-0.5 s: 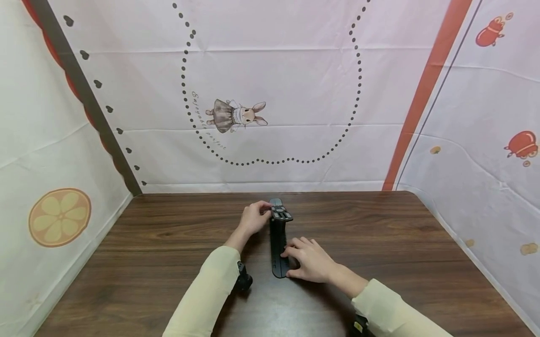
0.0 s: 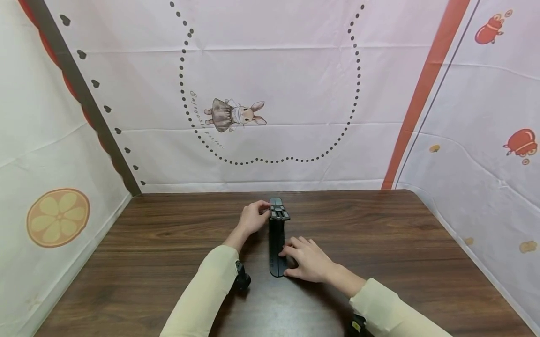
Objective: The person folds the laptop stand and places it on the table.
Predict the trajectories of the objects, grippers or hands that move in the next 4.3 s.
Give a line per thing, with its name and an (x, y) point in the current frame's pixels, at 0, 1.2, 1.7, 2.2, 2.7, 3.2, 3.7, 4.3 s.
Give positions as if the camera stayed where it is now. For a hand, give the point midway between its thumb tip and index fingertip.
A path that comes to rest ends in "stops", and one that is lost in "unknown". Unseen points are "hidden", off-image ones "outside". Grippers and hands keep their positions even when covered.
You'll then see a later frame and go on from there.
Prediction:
left hand: (267, 208) (268, 222) (269, 224) (269, 223) (269, 219) (270, 216) (270, 213) (269, 210)
right hand: (278, 265) (283, 227) (281, 226) (281, 225) (280, 221) (280, 219) (280, 215) (281, 213)

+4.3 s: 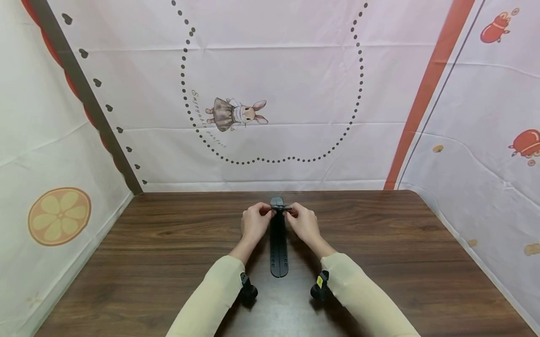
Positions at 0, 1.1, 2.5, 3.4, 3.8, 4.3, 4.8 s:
left hand: (270, 210) (270, 207) (269, 222) (268, 227) stops
right hand: (282, 213) (282, 208) (281, 224) (282, 229) (282, 230) (282, 232) (281, 234)

